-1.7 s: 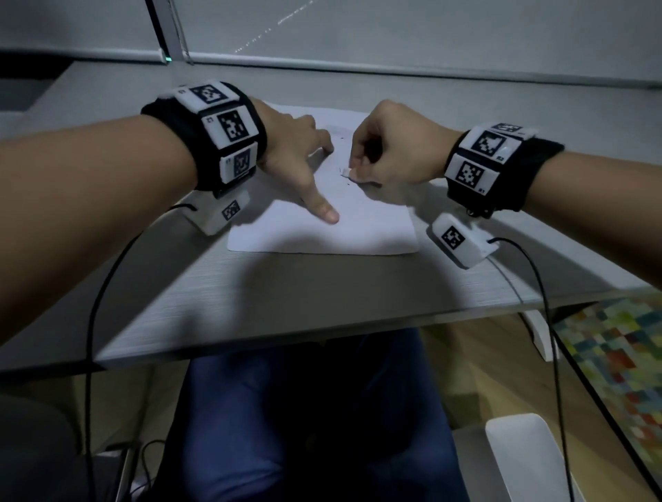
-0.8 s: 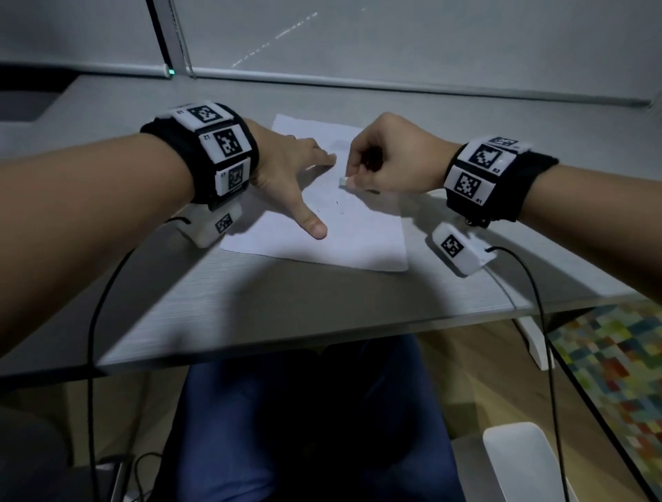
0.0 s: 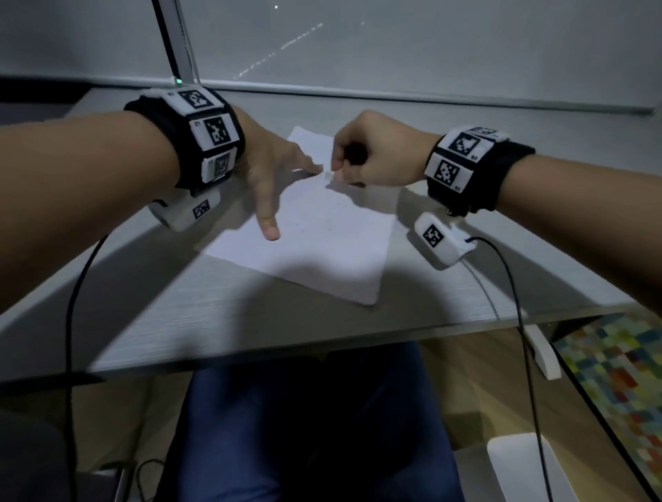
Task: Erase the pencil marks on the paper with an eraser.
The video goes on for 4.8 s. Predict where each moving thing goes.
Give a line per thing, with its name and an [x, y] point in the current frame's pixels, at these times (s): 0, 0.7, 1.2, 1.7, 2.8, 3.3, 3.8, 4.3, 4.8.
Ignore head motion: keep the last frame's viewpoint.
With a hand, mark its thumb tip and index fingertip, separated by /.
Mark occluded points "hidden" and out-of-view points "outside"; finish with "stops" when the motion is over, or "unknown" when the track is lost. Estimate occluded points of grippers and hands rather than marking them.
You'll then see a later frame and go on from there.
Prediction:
white sheet of paper: [308, 212] [292, 225] [292, 228] [295, 227] [294, 229] [287, 213] stops
small white eraser with dark sleeve: [333, 176] [343, 172] [343, 172] [348, 170] [352, 187] [357, 178] [357, 177] [351, 180] [353, 188]
left hand: [273, 243]/[314, 171] [346, 239]/[331, 167] [348, 245]/[342, 173] [349, 242]/[342, 162] [350, 244]/[357, 166] [344, 229]/[347, 163] [341, 229]/[352, 160] stops
right hand: [343, 174]/[340, 175] [347, 171]/[353, 172] [349, 170]/[351, 174] [357, 170]/[358, 174] [360, 184]/[363, 187] [361, 175]/[362, 180] [360, 175]/[363, 179] [352, 181]/[356, 183] [359, 186]/[363, 189]

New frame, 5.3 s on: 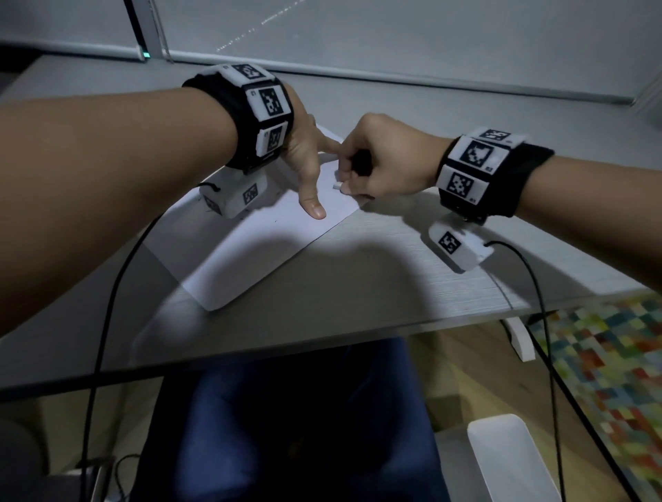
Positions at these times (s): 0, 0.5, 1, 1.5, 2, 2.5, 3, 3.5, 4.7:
white sheet of paper: [271, 204] [271, 202] [273, 202] [276, 201] [275, 202] [276, 201] [270, 198] [289, 187] [265, 184]
small white eraser with dark sleeve: [341, 185] [343, 178] [340, 192] [342, 193] [336, 175] [338, 172] [347, 170] [340, 167] [304, 164]
left hand: [322, 214]/[346, 142] [323, 215]/[345, 145] [325, 215]/[343, 162] [340, 221]/[345, 154] [338, 217]/[342, 154] [335, 214]/[343, 154] [325, 203]/[327, 124] [294, 230]/[299, 161] [278, 223]/[255, 149]
right hand: [345, 183]/[352, 182] [345, 177]/[350, 176] [343, 191]/[349, 190] [344, 191]/[356, 193] [342, 175]/[347, 177] [343, 173]/[348, 176] [360, 171]/[356, 174] [348, 162]/[350, 165] [315, 166]/[318, 168]

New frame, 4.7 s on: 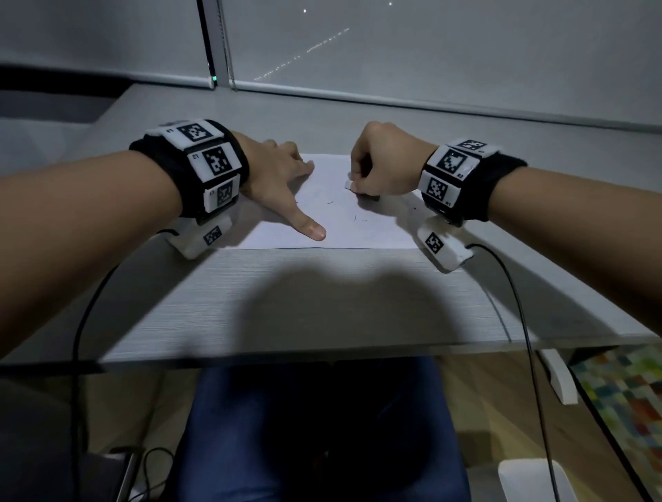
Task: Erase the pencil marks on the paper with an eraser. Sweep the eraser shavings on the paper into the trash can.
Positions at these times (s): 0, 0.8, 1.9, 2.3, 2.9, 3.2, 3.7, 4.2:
white sheet of paper: [316, 201] [336, 209] [342, 205] [343, 205] [332, 184] [342, 158] outside outside
small white eraser with dark sleeve: [352, 184] [480, 164] hidden hidden hidden hidden hidden [495, 214]
left hand: [326, 237]/[306, 169] [324, 247]/[304, 170] [276, 193]/[271, 181] [264, 201]/[227, 192] [222, 176]/[191, 179] [223, 162]/[203, 176] [514, 199]/[499, 198] outside
right hand: [361, 187]/[364, 188] [468, 162]/[477, 162] unknown

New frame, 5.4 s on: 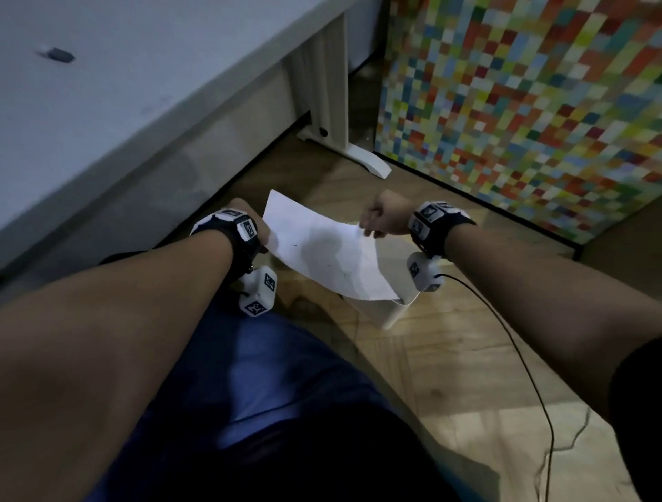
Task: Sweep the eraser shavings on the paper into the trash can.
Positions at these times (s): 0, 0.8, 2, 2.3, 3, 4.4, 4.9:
white sheet of paper: [326, 253] [330, 245] [328, 248] [336, 250] [324, 250] [317, 249] [353, 214]
left hand: [268, 245]/[253, 240] [285, 249]/[270, 248] [282, 249]/[268, 248] [292, 254]/[277, 254] [272, 247]/[266, 247] [260, 246]/[253, 247] [282, 192]/[282, 190]
right hand: [369, 220]/[368, 229] [329, 251]/[328, 254] [357, 262]/[370, 285] [307, 250]/[294, 238] [312, 264]/[305, 253] [375, 272]/[382, 273] [418, 229]/[427, 240]

